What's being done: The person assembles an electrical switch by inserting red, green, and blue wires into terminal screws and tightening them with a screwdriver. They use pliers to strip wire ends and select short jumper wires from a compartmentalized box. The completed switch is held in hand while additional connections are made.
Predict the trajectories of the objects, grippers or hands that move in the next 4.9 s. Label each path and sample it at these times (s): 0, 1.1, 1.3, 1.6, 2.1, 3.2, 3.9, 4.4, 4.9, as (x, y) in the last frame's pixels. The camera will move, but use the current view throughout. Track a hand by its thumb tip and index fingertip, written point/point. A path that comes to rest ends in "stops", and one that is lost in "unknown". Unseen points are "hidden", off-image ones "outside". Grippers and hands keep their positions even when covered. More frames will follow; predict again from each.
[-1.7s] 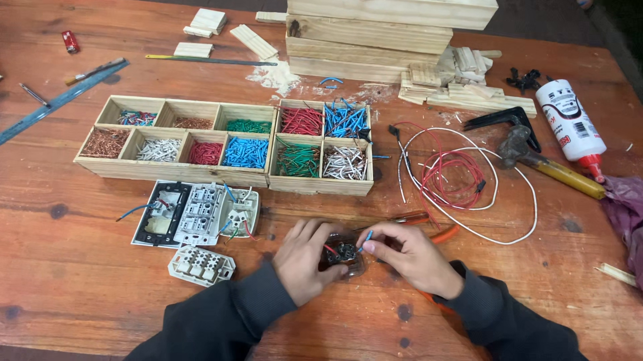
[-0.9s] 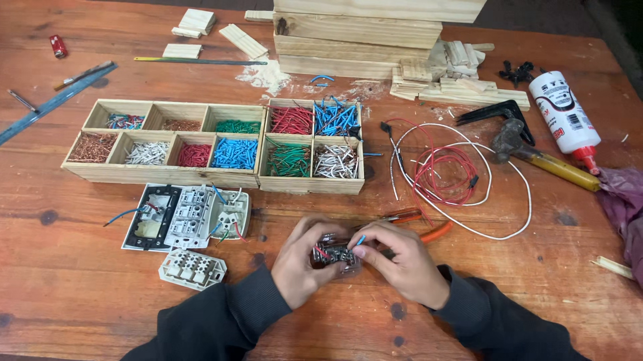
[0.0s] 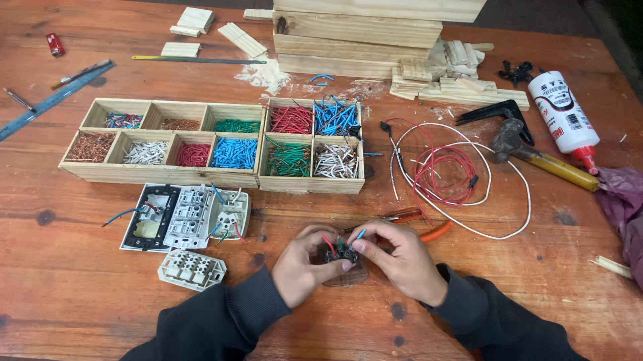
black switch with clear plate: (343, 261) (342, 262) (342, 262) (341, 262) (341, 261) (329, 243) (324, 235) stops
short blue wire: (360, 237) (361, 236) (361, 236) (358, 238) (353, 243) (331, 234) hidden hidden hidden
orange-handled screwdriver: (396, 217) (396, 217) (396, 217) (396, 217) (396, 217) (390, 215) (386, 236) (384, 236) (380, 242)
left hand: (351, 265)/(342, 250) (350, 267)/(346, 246) (349, 267)/(345, 247) (349, 267)/(345, 247) (350, 266)/(344, 249) (335, 248)/(329, 230) (312, 224)/(320, 221) (322, 228)/(324, 225) (319, 228)/(322, 221)
right hand: (354, 244)/(350, 244) (354, 246)/(351, 247) (354, 244)/(350, 246) (352, 246)/(348, 246) (349, 248)/(352, 250) (396, 222)/(395, 207) (394, 245)/(390, 228) (392, 246)/(385, 229) (398, 253)/(393, 237)

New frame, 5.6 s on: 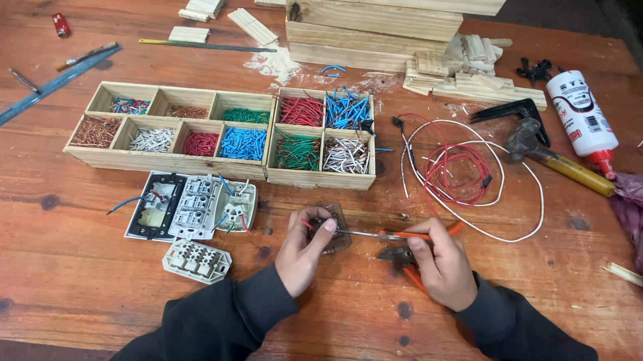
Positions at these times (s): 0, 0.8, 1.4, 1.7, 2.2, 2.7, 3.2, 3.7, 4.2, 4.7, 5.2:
orange-handled screwdriver: (390, 235) (394, 238) (390, 234) (387, 240) (391, 244) (393, 245) (385, 248) (387, 250) (392, 251) (391, 249) (389, 235)
left hand: (329, 223)/(330, 219) (327, 236)/(327, 217) (326, 235)/(325, 216) (324, 233)/(322, 216) (325, 235)/(325, 218) (327, 239)/(329, 220) (327, 239)/(330, 221) (329, 238)/(331, 221) (330, 240)/(330, 221) (327, 237)/(327, 220) (325, 234)/(323, 218)
right hand: (414, 239)/(409, 237) (413, 238)/(408, 239) (407, 241)/(406, 222) (402, 250)/(398, 234) (398, 258)/(394, 236) (398, 246)/(395, 263) (383, 255)/(385, 245) (405, 261)/(390, 247) (399, 261)/(395, 246) (396, 259)/(393, 242) (407, 239)/(406, 242)

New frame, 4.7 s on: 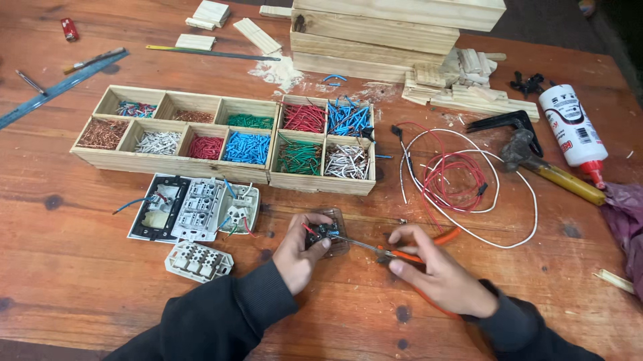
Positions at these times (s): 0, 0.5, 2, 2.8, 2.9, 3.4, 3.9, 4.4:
orange-handled screwdriver: (389, 253) (388, 239) (387, 237) (387, 241) (386, 242) (388, 239) (389, 229) (392, 234)
right hand: (394, 263)/(391, 246) (404, 243)/(404, 246) (404, 246)/(403, 237) (402, 257)/(400, 238) (399, 257)/(399, 240) (397, 243)/(396, 238) (402, 232)/(395, 224) (408, 243)/(404, 227)

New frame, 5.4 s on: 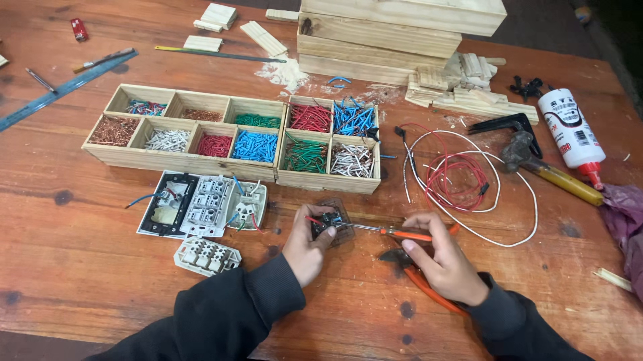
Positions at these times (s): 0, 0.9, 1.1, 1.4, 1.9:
right hand: (408, 242)/(406, 225) (408, 238)/(408, 217) (411, 229)/(410, 227) (407, 235)/(406, 211) (407, 232)/(403, 218)

